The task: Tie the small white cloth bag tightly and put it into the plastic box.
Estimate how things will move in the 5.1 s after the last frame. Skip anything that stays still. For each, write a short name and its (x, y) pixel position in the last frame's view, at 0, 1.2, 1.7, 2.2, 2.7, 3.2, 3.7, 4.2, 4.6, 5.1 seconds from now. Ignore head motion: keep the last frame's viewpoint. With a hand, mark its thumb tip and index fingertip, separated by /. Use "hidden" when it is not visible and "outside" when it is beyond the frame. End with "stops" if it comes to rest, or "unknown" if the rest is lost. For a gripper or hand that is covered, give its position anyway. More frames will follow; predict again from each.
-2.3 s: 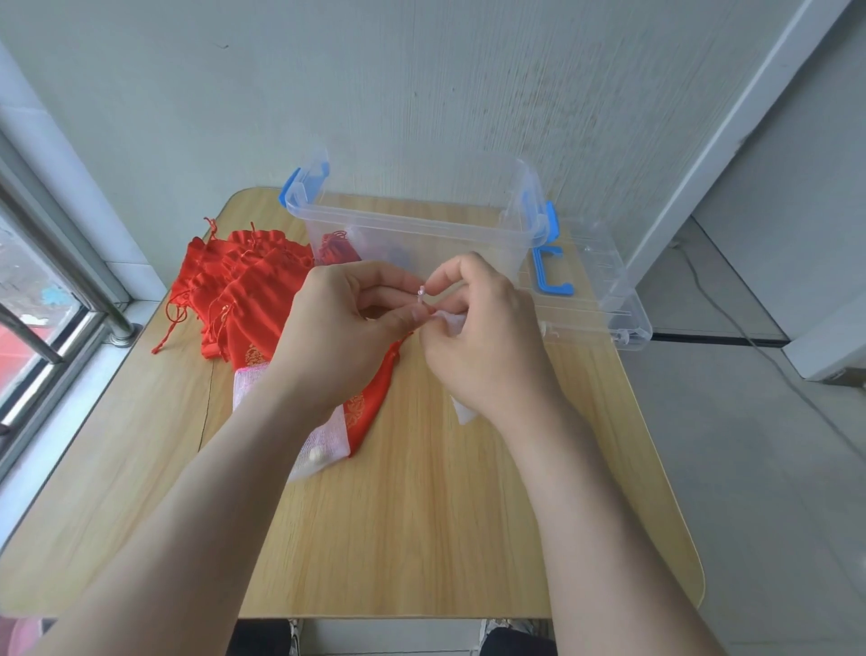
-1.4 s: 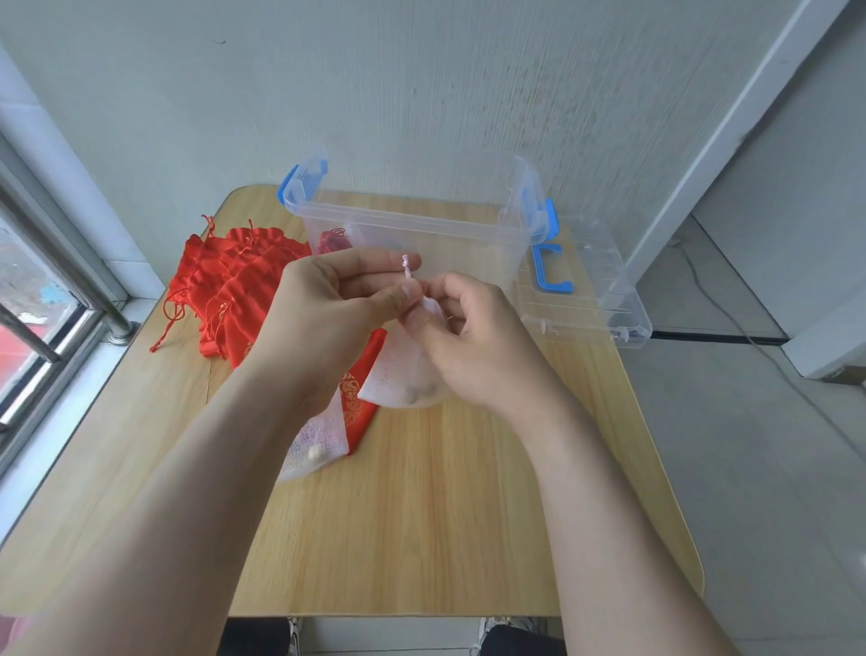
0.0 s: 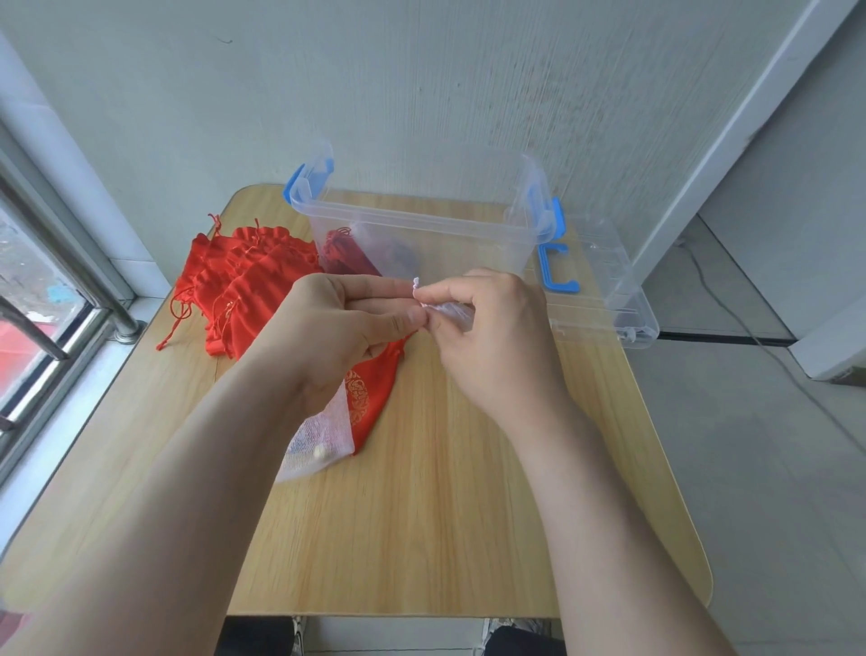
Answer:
white cloth bag with white drawstring: (456, 317) (450, 384) (440, 377) (439, 372) (438, 368) (442, 366) (451, 378) (417, 341) (421, 198) (432, 160)
left hand: (421, 322)/(420, 296) (419, 310)/(420, 288) (415, 309)/(419, 312) (416, 295)/(427, 313) (425, 289)/(427, 294) (412, 279)/(419, 291) (372, 264)/(386, 280) (322, 232)/(356, 245) (307, 252)/(337, 253) (323, 291)/(352, 283)
right hand: (425, 310)/(417, 288) (431, 308)/(423, 314) (422, 306)/(410, 313) (420, 301)/(417, 304) (433, 296)/(419, 299) (431, 294)/(427, 290) (440, 310)/(426, 314) (424, 281)/(449, 329) (443, 177)/(427, 204) (423, 161)/(429, 182)

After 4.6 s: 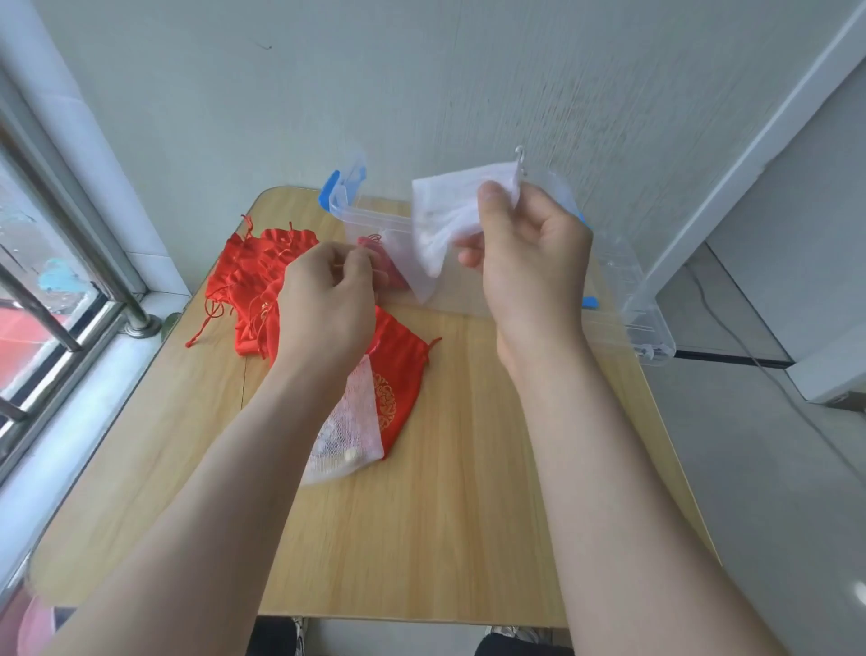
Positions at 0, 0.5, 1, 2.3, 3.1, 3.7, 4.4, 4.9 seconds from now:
white cloth bag with white drawstring: (455, 210) (461, 173) (428, 264) stops
white cloth bag with pink drawstring: (344, 423) (344, 423) (344, 423) (409, 367) (462, 341) (436, 356) (429, 385) (446, 327)
left hand: (349, 259)/(379, 261) (361, 297)/(390, 291) (339, 281)/(366, 276) (382, 235)/(397, 286) (474, 303)/(457, 278) (446, 328)/(462, 296) (451, 326)/(473, 334) (466, 339)/(481, 336)
right hand: (491, 194)/(473, 219) (461, 175)/(470, 196) (435, 196)/(412, 196) (441, 330)/(430, 326) (512, 295)/(500, 272) (529, 273)/(506, 264) (540, 264)/(518, 256) (577, 261)/(553, 251)

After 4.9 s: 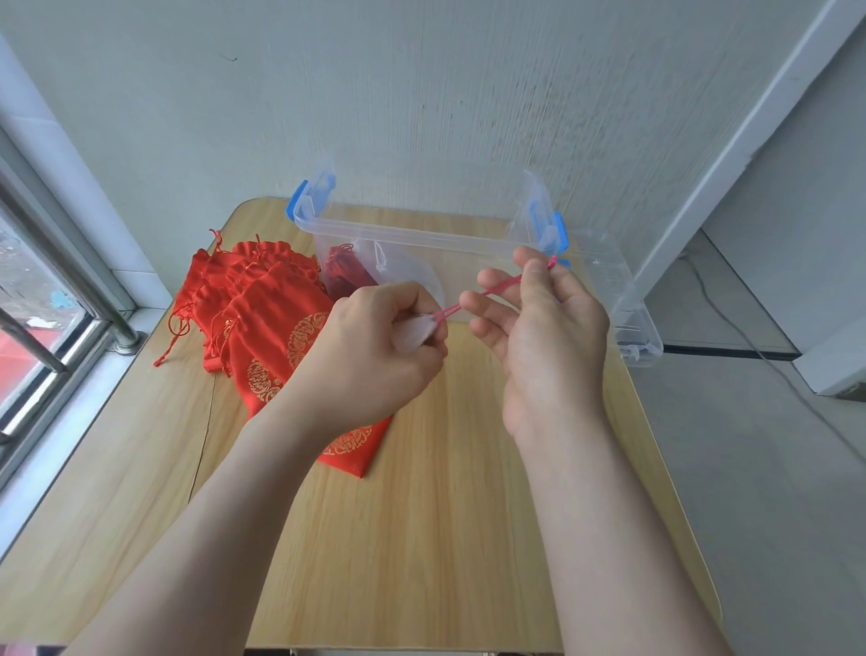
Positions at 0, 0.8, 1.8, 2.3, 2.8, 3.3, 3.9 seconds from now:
white cloth bag with pink drawstring: (413, 337) (419, 386) (394, 389) (414, 367) (416, 387) (412, 385) (416, 363)
left hand: (428, 350)/(441, 346) (425, 342)/(452, 343) (428, 298)/(425, 326) (424, 296)/(432, 303) (447, 331)/(450, 343) (417, 313)/(422, 343) (424, 305)/(428, 310)
right hand: (541, 264)/(514, 254) (497, 271)/(486, 262) (510, 272)/(514, 259) (436, 319)/(447, 320) (471, 285)/(466, 277) (441, 316)/(437, 325) (433, 310)/(434, 332)

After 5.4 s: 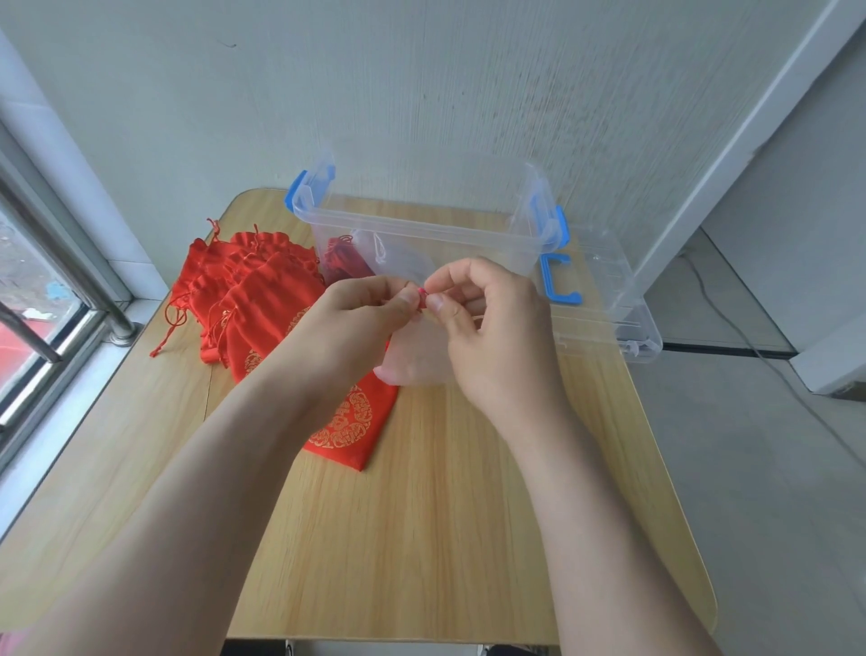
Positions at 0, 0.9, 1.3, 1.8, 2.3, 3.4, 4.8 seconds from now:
white cloth bag with pink drawstring: (415, 350) (420, 368) (422, 370) (425, 380) (419, 361) (420, 365) (411, 373)
left hand: (410, 292)/(429, 317) (423, 311)/(432, 321) (436, 313)/(445, 302) (429, 319)/(438, 323) (429, 292)/(432, 296) (424, 304)/(427, 315) (416, 264)/(419, 313)
right hand: (438, 297)/(431, 294) (438, 309)/(453, 349) (442, 305)/(446, 324) (461, 309)/(459, 320) (462, 300)/(451, 310) (456, 294)/(441, 302) (447, 296)/(429, 312)

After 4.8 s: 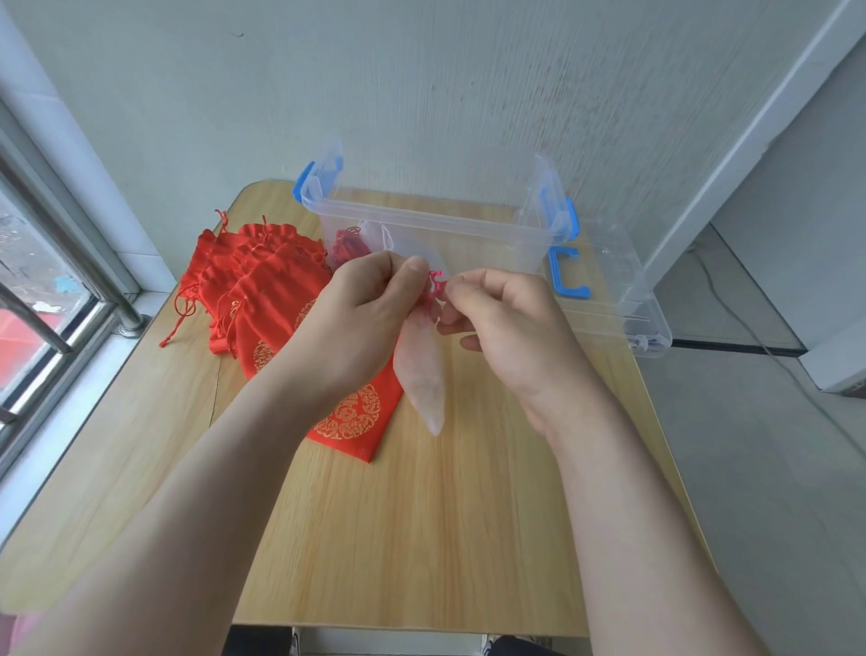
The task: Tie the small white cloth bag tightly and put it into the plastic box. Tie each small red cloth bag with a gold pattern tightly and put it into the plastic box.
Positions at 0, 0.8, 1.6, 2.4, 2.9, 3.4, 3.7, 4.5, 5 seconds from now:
white cloth bag with pink drawstring: (419, 364) (416, 365) (395, 381) (411, 340) (417, 229) (431, 136) (407, 175) (444, 242) (444, 242)
red cloth bag with gold pattern: (360, 403) (360, 403) (360, 403) (360, 403) (360, 403) (360, 403) (364, 394) (399, 401) (436, 334)
left hand: (426, 254)/(428, 304) (424, 314)/(449, 313) (440, 299)/(452, 310) (410, 258)/(409, 274) (320, 278)/(349, 261) (345, 318)/(375, 305) (365, 349)/(366, 318) (400, 324)/(408, 315) (427, 287)/(416, 278)
right hand: (457, 287)/(438, 303) (489, 266)/(470, 276) (488, 268)/(474, 265) (407, 325)/(411, 318) (439, 212)/(446, 264) (455, 156)/(447, 176) (419, 189)/(424, 192) (501, 339)/(478, 317) (486, 329)/(476, 328)

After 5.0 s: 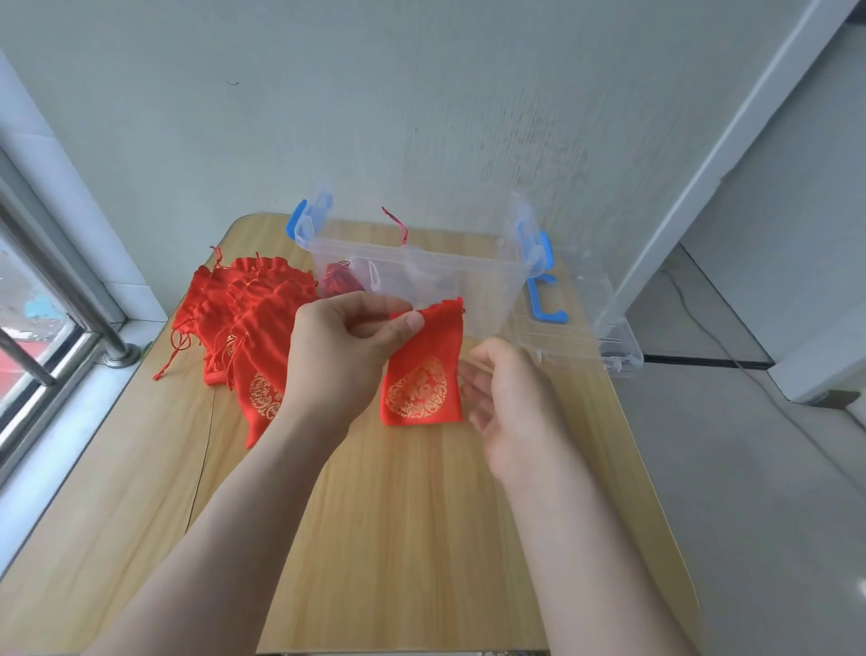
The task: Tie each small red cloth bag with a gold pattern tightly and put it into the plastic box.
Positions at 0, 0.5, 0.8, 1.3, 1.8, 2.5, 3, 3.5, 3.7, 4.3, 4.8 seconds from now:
red cloth bag with gold pattern: (424, 365) (449, 337) (449, 342) (454, 345) (447, 334) (443, 335) (438, 355) (429, 365) (405, 388) (415, 387) (422, 382)
left hand: (414, 320)/(404, 312) (398, 315)/(418, 293) (390, 319)/(409, 306) (386, 319)/(401, 313) (375, 305)/(384, 291) (340, 303)/(349, 285) (352, 318)/(355, 295) (354, 287)/(348, 278) (378, 287)/(377, 289) (393, 340)/(413, 333) (406, 364)/(411, 364)
right hand: (469, 357)/(460, 356) (468, 320)/(464, 321) (473, 318)/(466, 335) (488, 320)/(474, 316) (503, 293)/(480, 303) (532, 296)/(490, 311) (530, 306)/(487, 317) (530, 295)/(485, 304) (423, 325)/(414, 335) (410, 332)/(399, 343) (443, 360)/(436, 371)

